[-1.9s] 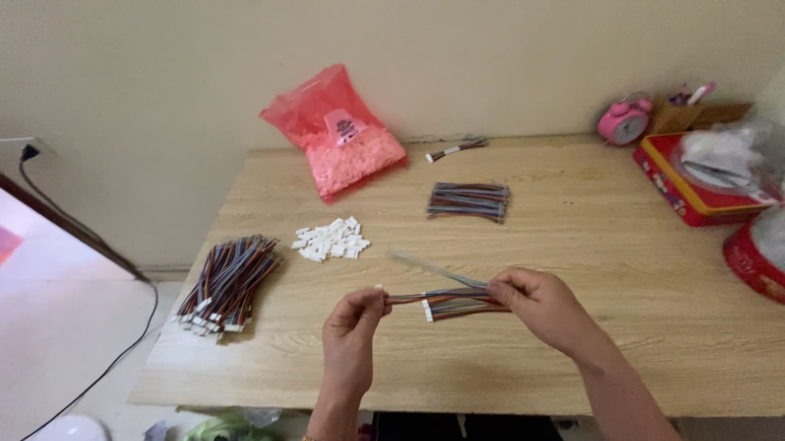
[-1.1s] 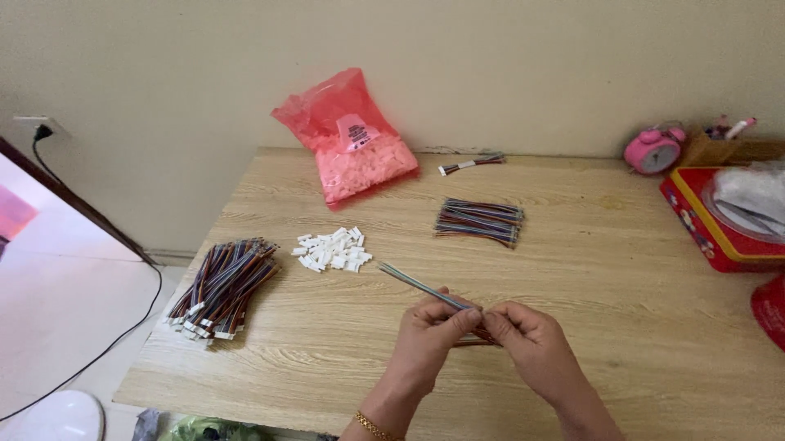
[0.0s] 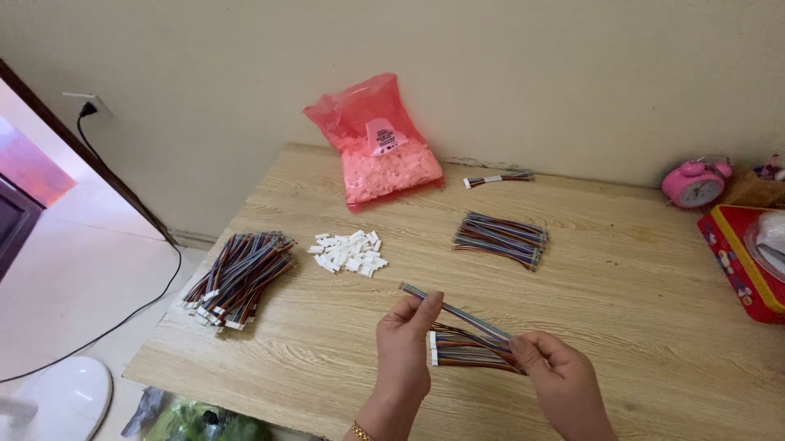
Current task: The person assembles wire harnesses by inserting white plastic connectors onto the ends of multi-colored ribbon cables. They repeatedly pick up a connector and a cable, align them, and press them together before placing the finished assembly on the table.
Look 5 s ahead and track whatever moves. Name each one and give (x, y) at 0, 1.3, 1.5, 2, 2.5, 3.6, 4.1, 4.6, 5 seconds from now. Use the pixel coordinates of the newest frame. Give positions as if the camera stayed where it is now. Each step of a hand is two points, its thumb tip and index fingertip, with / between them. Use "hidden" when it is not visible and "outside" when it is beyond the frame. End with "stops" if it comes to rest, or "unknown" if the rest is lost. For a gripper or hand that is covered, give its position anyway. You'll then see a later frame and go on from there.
multi-colored ribbon cable with white connector: (464, 318) (483, 330) (485, 333) (483, 338) (483, 336) (490, 344) stops
left hand: (434, 295)/(436, 305) (469, 317)/(475, 321) (467, 323)/(479, 324) (472, 328)/(471, 329) (467, 324)/(474, 327) (460, 333)/(470, 337) (462, 328)/(468, 339) (464, 329)/(475, 336) (468, 332)/(480, 338)
right hand: (520, 344)/(511, 349) (488, 335)/(495, 332) (491, 335)/(491, 339) (494, 342)/(492, 352) (486, 336)/(483, 346) (498, 343)/(497, 351) (495, 345)/(499, 356) (500, 345)/(506, 352) (501, 347)/(507, 352)

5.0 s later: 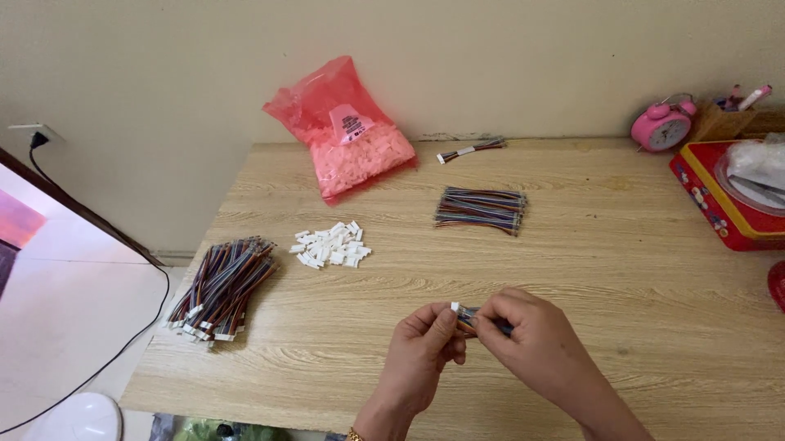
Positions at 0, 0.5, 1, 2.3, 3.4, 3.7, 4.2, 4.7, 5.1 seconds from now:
multi-colored ribbon cable with white connector: (471, 316) (470, 307) (475, 305) (500, 308) (485, 303) (475, 274) (475, 252) (478, 248) (407, 319)
multi-colored ribbon cable: hidden hidden hidden hidden hidden hidden hidden (476, 236) (451, 247)
left hand: (449, 311)/(461, 315) (449, 314)/(461, 315) (452, 318)/(463, 318) (465, 329)/(475, 324) (461, 324)/(466, 327) (454, 321)/(459, 321) (427, 305)/(428, 302) (433, 316)/(426, 301) (464, 298)/(465, 286)
right hand: (480, 321)/(487, 324) (477, 321)/(480, 319) (478, 321)/(483, 326) (479, 328)/(486, 330) (472, 329)/(476, 326) (466, 317)/(472, 317) (464, 270)/(470, 270) (500, 253)/(511, 242) (491, 262)/(488, 275)

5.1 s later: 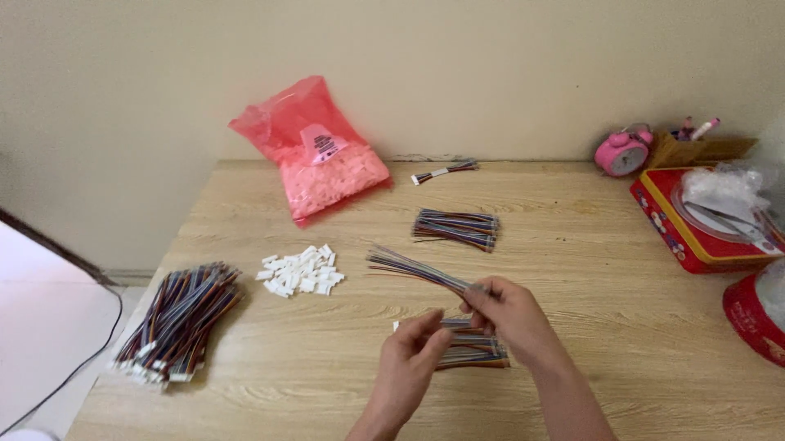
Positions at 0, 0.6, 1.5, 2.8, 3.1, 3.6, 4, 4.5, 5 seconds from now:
multi-colored ribbon cable: (432, 274) (420, 318) (416, 320) (413, 327) (417, 328) (443, 344) (457, 369) (468, 394) (465, 391)
left hand: (445, 331)/(446, 317) (459, 344)/(471, 347) (442, 345)/(451, 355) (442, 346)/(457, 354) (444, 346)/(462, 361) (382, 316)/(393, 314) (422, 333)/(432, 337) (432, 344)/(442, 345) (433, 346)/(443, 349)
right hand: (472, 291)/(469, 303) (480, 344)/(469, 342) (470, 351)/(463, 355) (473, 365)/(466, 366) (481, 352)/(467, 358) (496, 373)/(488, 384) (503, 375)/(504, 356) (454, 363)/(442, 357) (445, 376)/(438, 375)

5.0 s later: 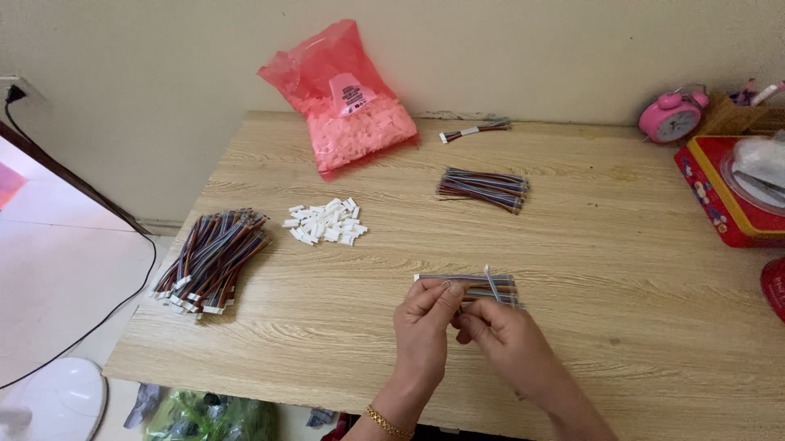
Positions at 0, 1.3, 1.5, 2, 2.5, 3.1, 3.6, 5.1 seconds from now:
multi-colored ribbon cable: (483, 333) (467, 318) (465, 298) (485, 314) (490, 316) (501, 319) (502, 321) (483, 311)
left hand: (456, 289)/(465, 293) (403, 267)/(414, 261) (408, 266)/(419, 262) (449, 288)/(457, 288) (460, 297)/(472, 295) (459, 300)/(465, 300) (464, 303)/(469, 301) (468, 306)/(475, 314)
right hand: (464, 321)/(457, 320) (487, 342)/(478, 353) (498, 326)/(494, 325) (467, 308)/(464, 293) (471, 311)/(464, 309) (479, 312)/(477, 314) (478, 315)/(479, 311) (482, 323)/(476, 328)

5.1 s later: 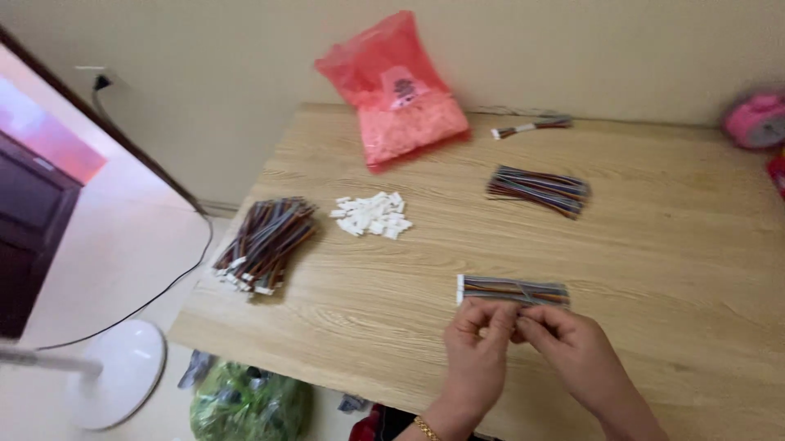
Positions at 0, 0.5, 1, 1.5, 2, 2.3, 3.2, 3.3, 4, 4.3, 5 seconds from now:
multi-colored ribbon cable: (525, 314) (528, 312) (538, 310) (533, 310) (557, 336) (554, 340) (551, 342) (553, 343) (557, 355) stops
white plastic connector: hidden hidden hidden (419, 246) (511, 334) (506, 332) hidden hidden (498, 324) (501, 328) (503, 329)
left hand: (510, 307)/(517, 317) (462, 282)/(469, 282) (383, 235)/(388, 225) (418, 249)/(423, 238) (514, 341)/(519, 318) (501, 332)/(508, 320) (504, 336)/(517, 314) (504, 337)/(519, 316) (491, 324)/(504, 306) (495, 326)/(508, 310) (493, 327)/(508, 312)
right hand: (523, 326)/(516, 330) (512, 313)/(517, 322) (538, 316)/(539, 323) (527, 315)/(524, 323) (529, 331)/(523, 334) (527, 334)/(522, 342) (524, 334)/(519, 343) (526, 334)/(521, 343) (523, 346)/(526, 359) (527, 347)/(528, 355) (521, 346)/(530, 350)

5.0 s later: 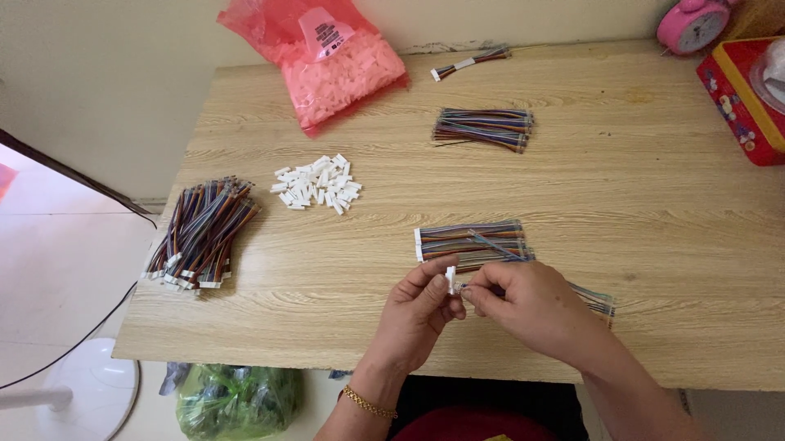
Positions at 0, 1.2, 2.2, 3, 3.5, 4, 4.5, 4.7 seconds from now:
left hand: (440, 278)/(454, 261) (442, 281)/(452, 264) (450, 282)/(456, 263) stops

